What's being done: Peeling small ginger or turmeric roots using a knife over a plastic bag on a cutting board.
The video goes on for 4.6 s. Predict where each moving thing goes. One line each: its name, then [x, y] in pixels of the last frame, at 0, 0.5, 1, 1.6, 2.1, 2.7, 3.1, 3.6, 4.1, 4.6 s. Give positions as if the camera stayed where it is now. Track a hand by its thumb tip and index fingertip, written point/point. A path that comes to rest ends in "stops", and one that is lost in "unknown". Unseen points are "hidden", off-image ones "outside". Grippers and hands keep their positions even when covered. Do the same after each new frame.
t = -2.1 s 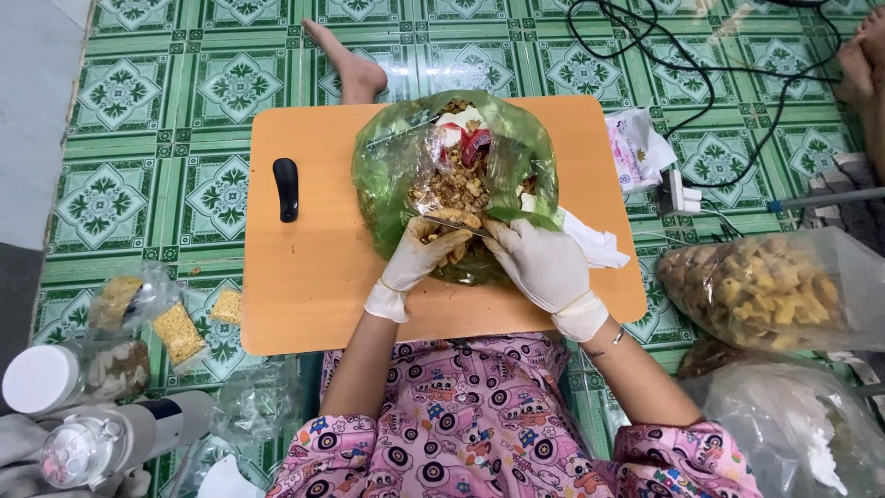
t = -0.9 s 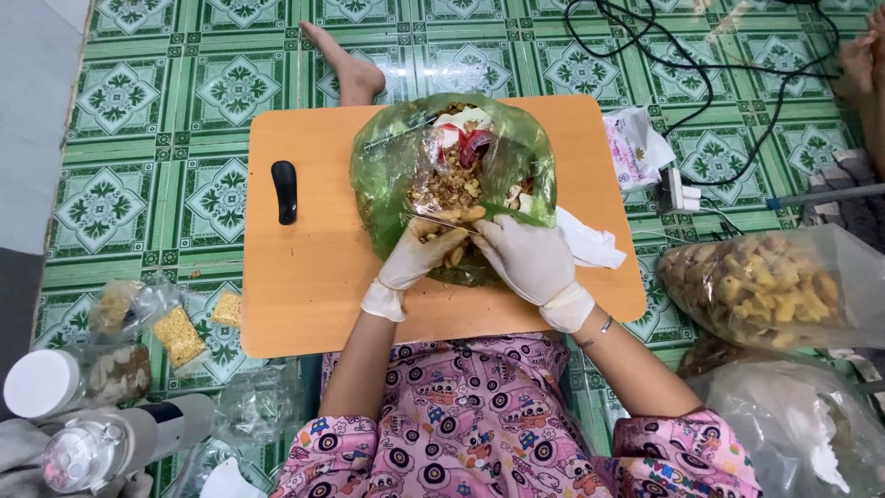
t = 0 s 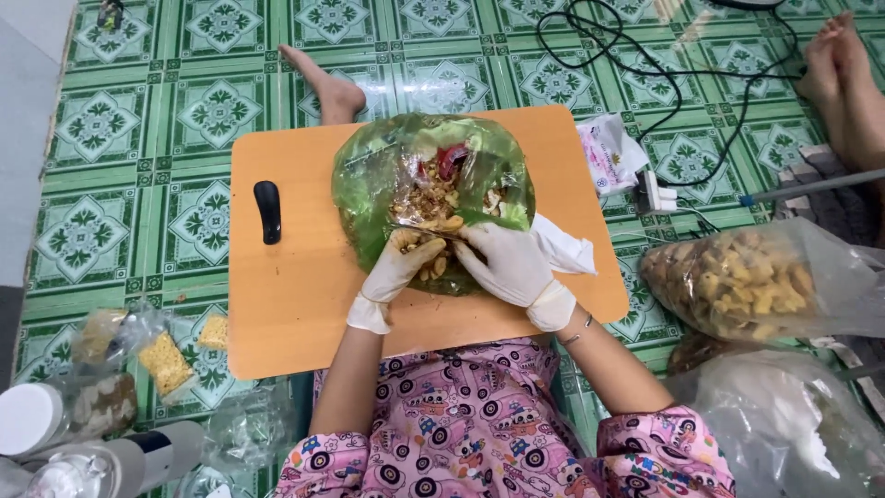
small paring knife: [434, 232] [438, 224] [451, 205] [444, 225] [436, 227] [428, 240] [430, 237] [427, 228] [426, 234] [428, 238]
small ginger root piece: [418, 242] [418, 235] [419, 230] [426, 231] [423, 231] [420, 226] [421, 220] [419, 218] [421, 223] [424, 224]
left hand: [441, 244]/[445, 251] [436, 243]/[437, 237] [432, 243]/[439, 207] [445, 255]/[439, 199] [443, 252]/[432, 198] [449, 250]/[434, 194] [448, 247]/[429, 191] [447, 247]/[432, 204] stops
right hand: [457, 246]/[461, 237] [466, 243]/[466, 232] [477, 231]/[475, 220] [465, 245]/[467, 236] [460, 249]/[465, 240] [455, 260]/[457, 253] [453, 256]/[456, 248] [452, 247]/[456, 239] [452, 253]/[455, 245] [454, 254]/[458, 246]

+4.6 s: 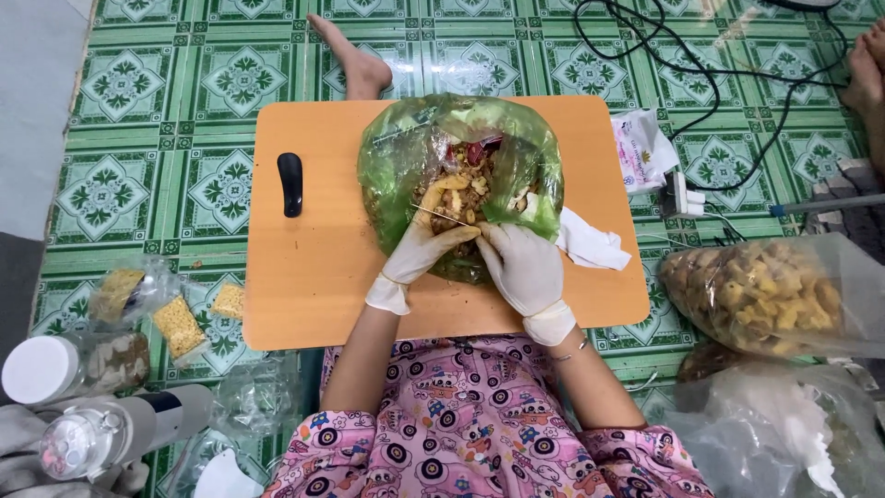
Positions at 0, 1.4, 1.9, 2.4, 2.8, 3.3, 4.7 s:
small paring knife: [455, 220] [485, 233] [492, 235] [490, 237] [493, 237] [499, 226] [499, 232]
small ginger root piece: [451, 206] [452, 207] [457, 213] stops
left hand: [472, 238]/[461, 192] [473, 231]/[465, 176] [479, 229]/[472, 197] [481, 239]/[474, 191] [473, 238]/[468, 187] [487, 228]/[480, 203] [485, 231]/[480, 193]
right hand: [480, 239]/[485, 231] [515, 254]/[519, 249] [521, 252]/[522, 245] [523, 260]/[522, 249] [526, 258]/[524, 247] [532, 247]/[529, 238] [527, 253]/[530, 245]

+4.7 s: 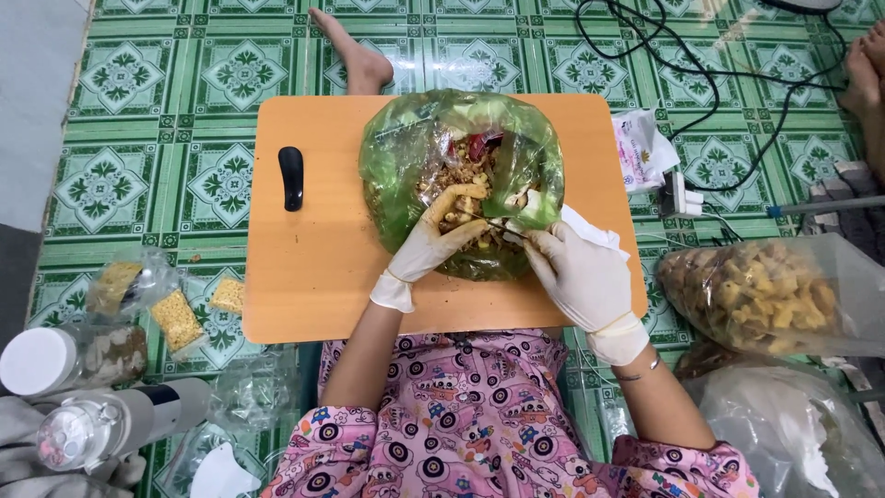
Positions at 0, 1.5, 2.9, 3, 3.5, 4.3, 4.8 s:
small paring knife: [502, 230] [491, 233] [477, 215] [477, 216] [470, 216] [504, 211] [463, 213]
left hand: [488, 228]/[484, 190] [481, 236]/[474, 186] [486, 230]/[477, 199] [484, 236]/[476, 197] [473, 233]/[475, 212] [487, 241]/[475, 191] [474, 234]/[475, 218]
right hand: [530, 251]/[533, 243] [517, 250]/[518, 245] [502, 238]/[501, 230] [501, 239]/[500, 233] [495, 237]/[491, 229] [520, 235]/[523, 232] [489, 239]/[493, 237]

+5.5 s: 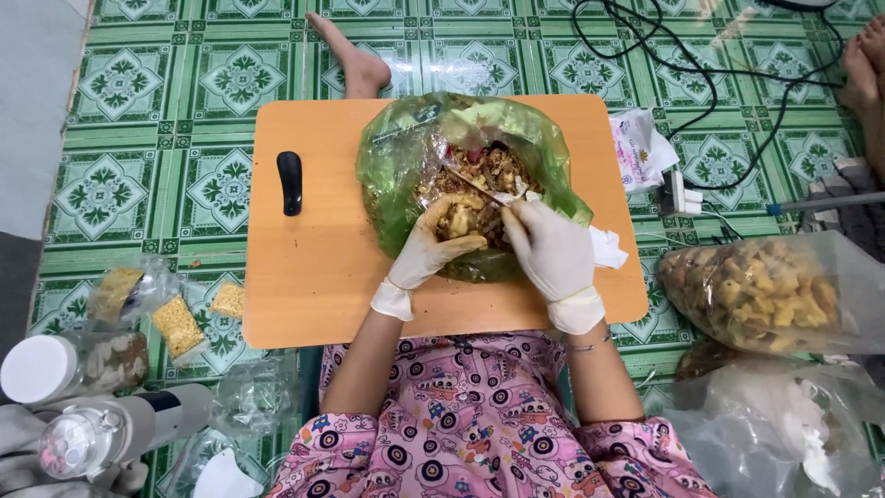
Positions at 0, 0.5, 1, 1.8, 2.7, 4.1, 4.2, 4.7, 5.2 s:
small paring knife: [478, 187] [462, 217] [462, 213] [488, 209] [469, 203] [470, 184] [469, 184] [483, 185] [489, 201]
small ginger root piece: [458, 220] [452, 224] [455, 223] [466, 219] [471, 219] [444, 205] stops
left hand: [484, 246]/[476, 197] [475, 234]/[476, 214] [478, 233]/[474, 222] [482, 233]/[468, 167] [480, 244]/[477, 216] [466, 218]/[463, 185] [468, 216]/[464, 185] [462, 215]/[461, 188] [466, 227]/[457, 183]
right hand: [506, 221]/[510, 225] [489, 239]/[491, 237] [489, 238]/[491, 235] [513, 229]/[523, 240] [496, 224]/[507, 229] [491, 219]/[492, 225] [492, 220]/[493, 225] [503, 215]/[500, 222] [506, 230]/[500, 239]

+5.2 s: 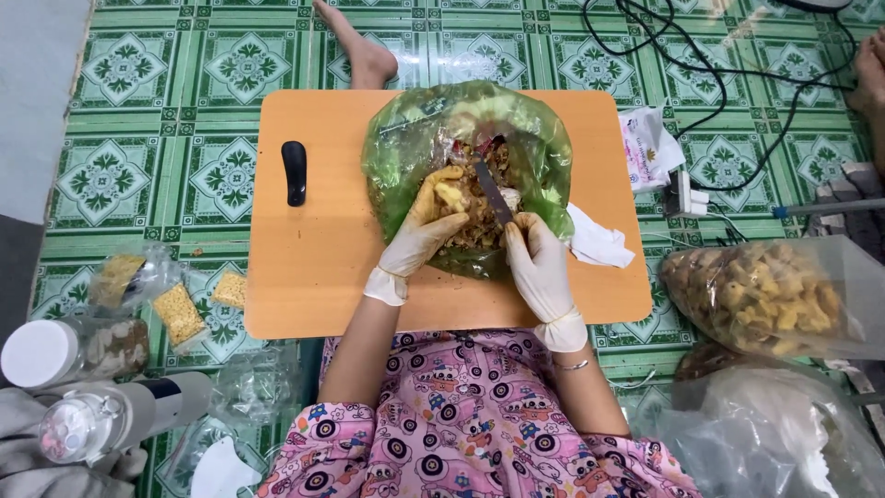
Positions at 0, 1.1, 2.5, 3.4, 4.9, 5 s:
small paring knife: [495, 196] [463, 208] [464, 209] [488, 190] [466, 209] [469, 209]
left hand: [472, 222]/[463, 178] [471, 230]/[465, 179] [466, 228]/[459, 192] [466, 213]/[463, 177] [466, 227]/[463, 199] [470, 228]/[465, 195]
right hand: [512, 226]/[505, 235] [487, 237]/[489, 233] [482, 232]/[485, 223] [499, 210]/[500, 196] [485, 229]/[488, 224] [485, 230]/[487, 227]

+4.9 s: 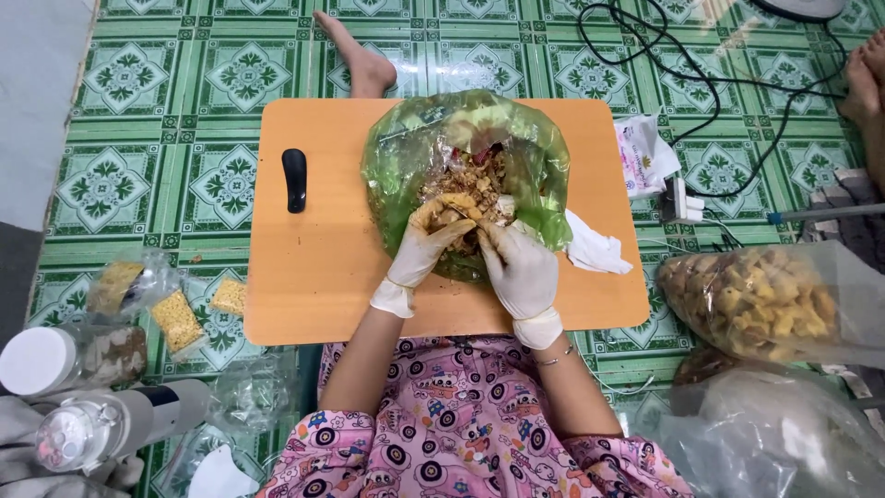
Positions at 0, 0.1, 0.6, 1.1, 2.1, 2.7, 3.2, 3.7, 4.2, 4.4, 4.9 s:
small paring knife: [465, 216] [468, 215] [462, 220] [455, 220] [460, 214] [462, 217] [472, 216] [461, 220] [494, 193] [475, 206] [454, 206]
left hand: [465, 233]/[461, 205] [469, 234]/[464, 202] [463, 234]/[463, 212] [465, 234]/[468, 209] [447, 224]/[452, 210] [460, 229]/[462, 208] [458, 233]/[464, 207] [456, 231]/[467, 215] [473, 236]/[469, 189] [470, 224]/[467, 186] [469, 221]/[464, 187]
right hand: [483, 235]/[486, 230] [483, 237]/[486, 233] [481, 239]/[483, 236] [478, 243]/[478, 240] [482, 239]/[478, 235] [484, 238]/[481, 233] [486, 232]/[485, 226] [481, 241]/[482, 239] [504, 224]/[502, 219] [492, 231]/[492, 228] [477, 237]/[482, 235]

